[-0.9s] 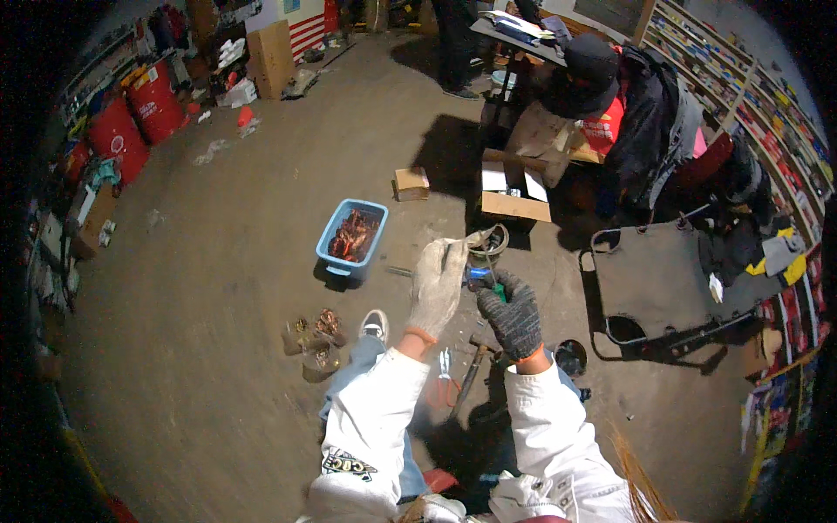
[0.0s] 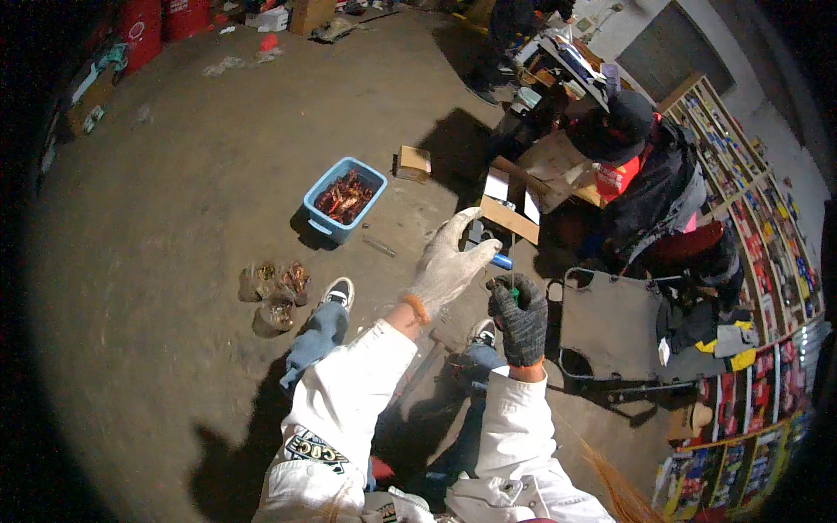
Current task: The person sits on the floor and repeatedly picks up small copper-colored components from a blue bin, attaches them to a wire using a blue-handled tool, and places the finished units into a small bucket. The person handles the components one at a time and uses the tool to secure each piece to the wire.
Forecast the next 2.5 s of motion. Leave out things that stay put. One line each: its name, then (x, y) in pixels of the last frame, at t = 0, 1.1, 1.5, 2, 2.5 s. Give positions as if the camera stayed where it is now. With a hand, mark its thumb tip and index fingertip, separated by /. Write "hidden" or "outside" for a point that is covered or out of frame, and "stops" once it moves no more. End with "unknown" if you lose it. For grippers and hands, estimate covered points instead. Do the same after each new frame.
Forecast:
small blue and black component: (497, 259) (525, 255) (568, 299) (470, 311) (442, 308)
green-handled screwdriver: (513, 288) (537, 277) (598, 292) (510, 298) (450, 300)
left hand: (492, 242)/(480, 221) (495, 238)/(500, 229) (407, 242)/(432, 266) (388, 241)/(375, 235) (410, 247)/(418, 232)
right hand: (493, 288)/(492, 286) (518, 276)/(528, 266) (581, 304)/(592, 300) (479, 305)/(483, 305) (454, 309)/(451, 296)

